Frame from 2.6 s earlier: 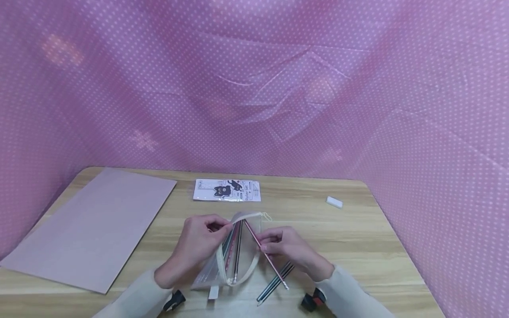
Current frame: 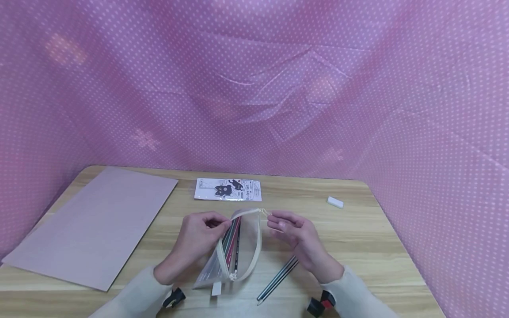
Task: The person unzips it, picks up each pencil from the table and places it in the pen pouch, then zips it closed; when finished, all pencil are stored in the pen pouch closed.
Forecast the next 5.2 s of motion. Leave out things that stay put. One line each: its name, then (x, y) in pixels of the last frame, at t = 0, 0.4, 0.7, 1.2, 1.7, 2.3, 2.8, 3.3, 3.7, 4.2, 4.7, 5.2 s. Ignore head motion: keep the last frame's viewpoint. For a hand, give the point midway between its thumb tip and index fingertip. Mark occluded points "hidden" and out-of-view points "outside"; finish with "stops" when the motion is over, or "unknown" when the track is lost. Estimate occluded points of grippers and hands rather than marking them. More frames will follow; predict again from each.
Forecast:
teal striped pencil: (281, 279) (281, 279) (281, 279) (279, 279) (280, 278) (281, 255) (282, 254) (263, 254) (255, 250) (247, 250) (244, 249) hidden
right hand: (272, 218) (288, 219) (279, 249) (278, 273) (279, 273) (278, 255) (272, 249) (252, 245) (247, 237) (242, 231) (244, 226) (251, 223)

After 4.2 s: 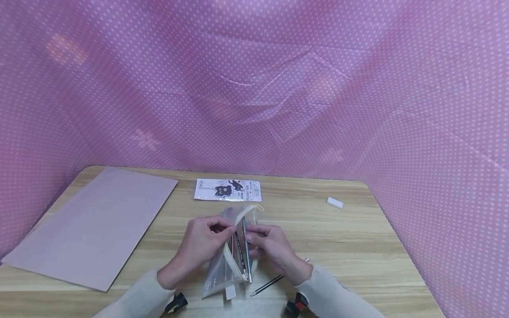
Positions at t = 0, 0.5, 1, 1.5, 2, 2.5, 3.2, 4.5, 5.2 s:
black striped pencil: (278, 278) (278, 278) (278, 278) (278, 278) (278, 278) (278, 278) (280, 282) (277, 255) (255, 245)
right hand: (242, 231) (244, 226) (251, 223) (262, 222) (283, 224) (276, 247) (275, 281) (266, 246) (245, 229)

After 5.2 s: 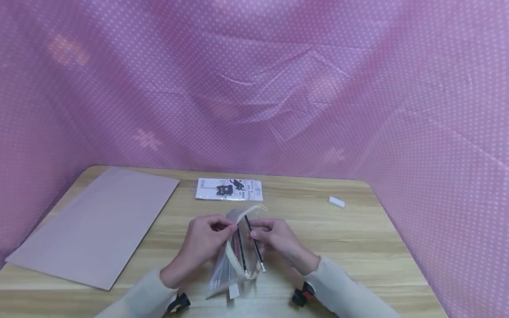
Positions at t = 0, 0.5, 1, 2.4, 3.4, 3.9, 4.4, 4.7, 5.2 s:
black striped pencil: (255, 244) (244, 248) (243, 246) hidden hidden hidden hidden hidden hidden
left hand: (233, 228) (233, 227) (231, 226) (250, 206) (246, 202) (243, 198) (244, 201) (244, 197) (240, 195)
right hand: (246, 228) (241, 226) (250, 219) (254, 208) (249, 212) (248, 227) (251, 234) (254, 239) (253, 257)

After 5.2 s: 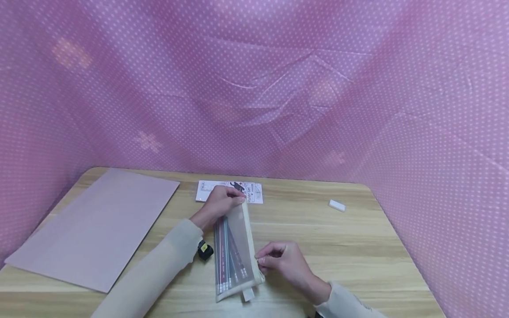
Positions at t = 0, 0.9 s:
right hand: (253, 260) (261, 269)

